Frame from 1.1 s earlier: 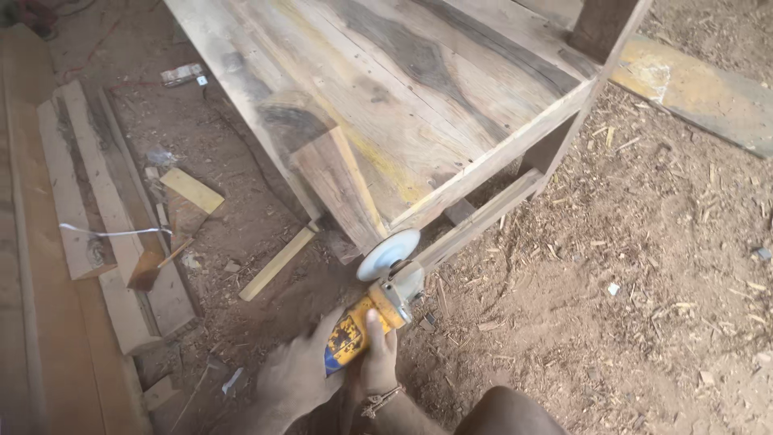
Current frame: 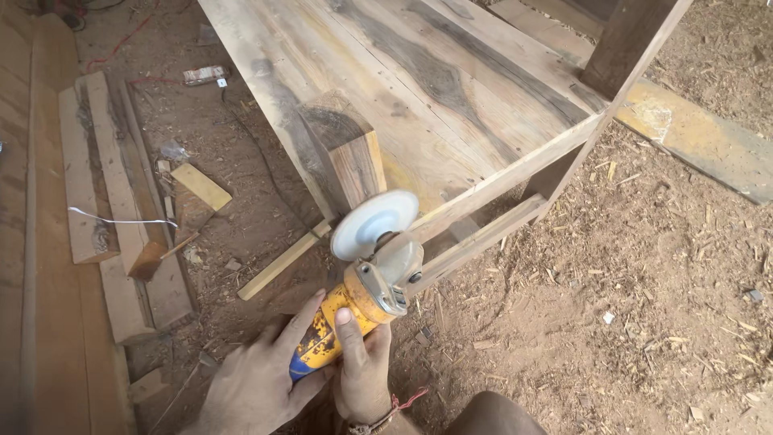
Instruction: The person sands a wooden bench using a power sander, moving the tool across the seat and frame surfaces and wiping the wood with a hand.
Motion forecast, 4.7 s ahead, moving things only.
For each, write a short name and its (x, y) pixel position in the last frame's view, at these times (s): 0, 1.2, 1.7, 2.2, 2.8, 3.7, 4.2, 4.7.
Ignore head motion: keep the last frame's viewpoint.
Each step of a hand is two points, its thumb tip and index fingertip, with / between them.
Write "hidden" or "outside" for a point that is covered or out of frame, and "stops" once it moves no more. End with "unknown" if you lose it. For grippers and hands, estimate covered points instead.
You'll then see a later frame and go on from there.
yellow angle grinder with sanding disc: (358, 302) (375, 331) (382, 318) (374, 324) (450, 273) (364, 312) (540, 206) (439, 264)
left hand: (321, 377)/(318, 283) (339, 382)/(347, 319) (350, 379)/(347, 310) (344, 379)/(347, 308) (416, 337)/(415, 266) (329, 374)/(332, 297) (506, 276)/(500, 202) (415, 328)/(403, 258)
right hand: (345, 311)/(350, 287) (366, 329)/(360, 322) (368, 318)/(369, 307) (357, 322)/(362, 313) (437, 271)/(432, 265) (349, 314)/(359, 298) (527, 210)/(515, 206) (426, 266)/(424, 254)

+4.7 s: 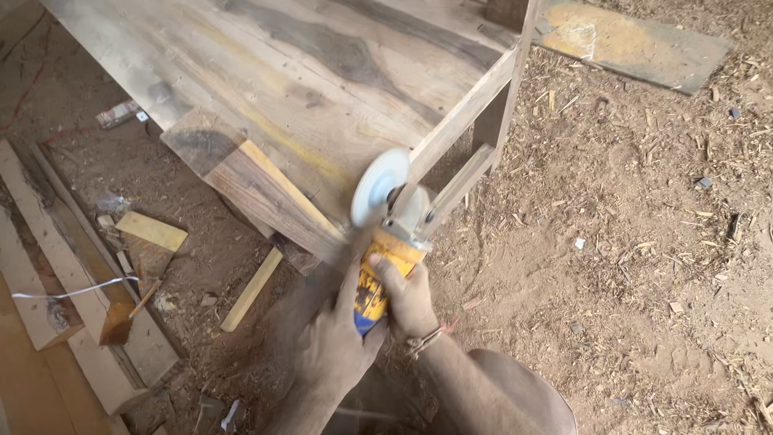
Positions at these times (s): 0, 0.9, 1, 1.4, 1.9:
yellow angle grinder with sanding disc: (390, 251) (326, 345) (330, 333) (400, 247) (513, 119)
left hand: (385, 323)/(352, 256) (311, 417)/(285, 355) (319, 403)/(291, 338) (309, 290)/(235, 252) (347, 237)/(261, 207)
right hand: (375, 259)/(372, 246) (308, 363)/(313, 334) (313, 344)/(320, 318) (389, 239)/(395, 224) (514, 94)/(499, 107)

